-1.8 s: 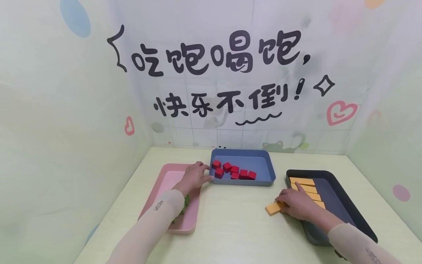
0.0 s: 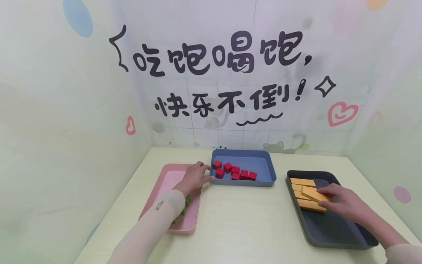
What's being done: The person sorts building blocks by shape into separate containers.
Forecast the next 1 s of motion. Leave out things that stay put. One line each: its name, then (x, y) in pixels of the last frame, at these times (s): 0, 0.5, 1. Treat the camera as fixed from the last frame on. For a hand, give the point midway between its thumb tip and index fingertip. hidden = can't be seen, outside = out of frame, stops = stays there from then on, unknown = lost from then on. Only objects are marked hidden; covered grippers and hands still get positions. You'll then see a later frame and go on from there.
yellow rectangular block: (315, 196) (325, 212) hidden
right hand: (310, 197) (320, 213) unknown

